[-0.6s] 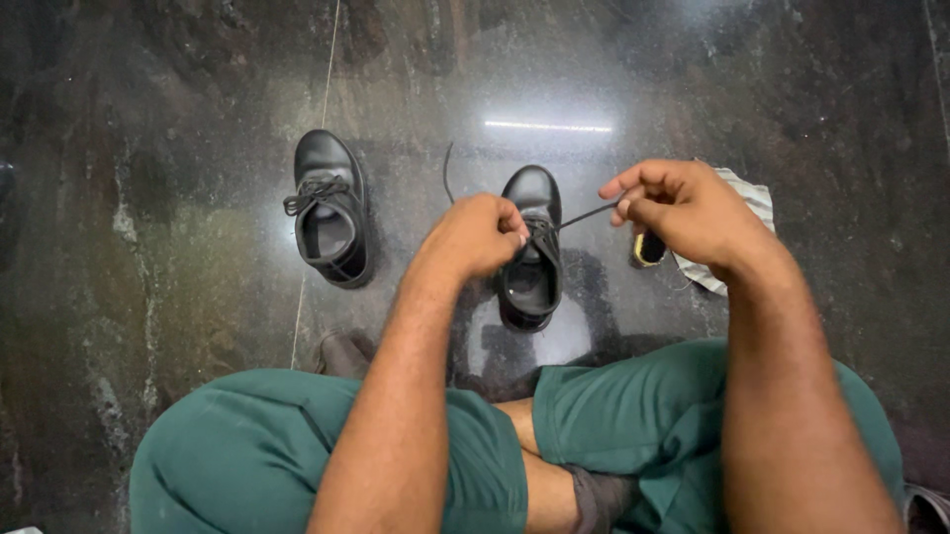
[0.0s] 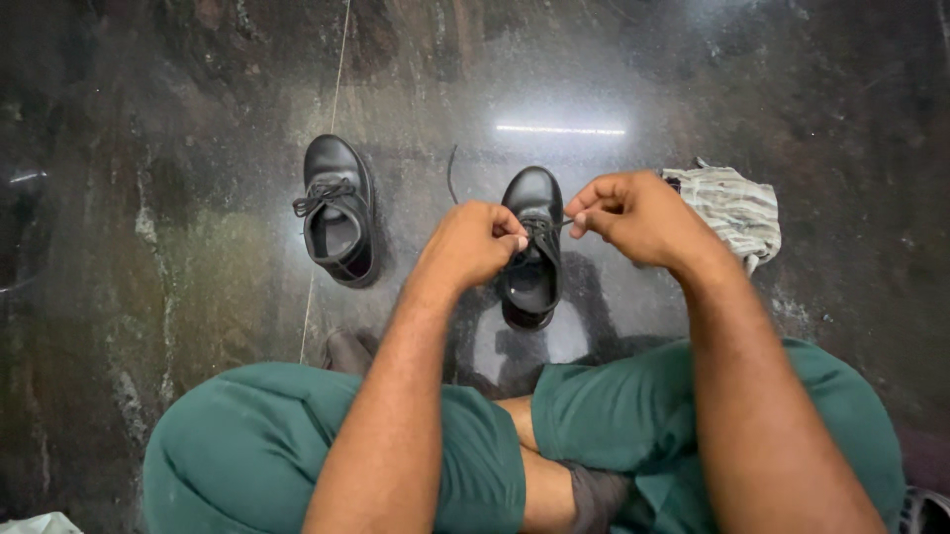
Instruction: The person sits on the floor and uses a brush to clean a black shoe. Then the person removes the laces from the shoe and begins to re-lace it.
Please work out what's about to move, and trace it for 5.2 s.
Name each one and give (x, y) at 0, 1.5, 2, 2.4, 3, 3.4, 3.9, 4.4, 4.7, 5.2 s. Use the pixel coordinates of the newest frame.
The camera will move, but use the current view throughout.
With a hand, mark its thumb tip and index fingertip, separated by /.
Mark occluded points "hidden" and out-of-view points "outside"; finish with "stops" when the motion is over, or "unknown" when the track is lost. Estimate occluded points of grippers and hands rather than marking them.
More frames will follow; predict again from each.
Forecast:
black shoelace: (546, 227) (534, 220) (532, 215) stops
left hand: (519, 242)/(519, 240) (538, 243)/(528, 247) (537, 233)/(528, 232) (535, 227)/(527, 219) stops
right hand: (588, 218)/(575, 215) (557, 247)/(555, 219) (559, 242)/(553, 218) (557, 240)/(552, 220) (559, 235)/(552, 219) stops

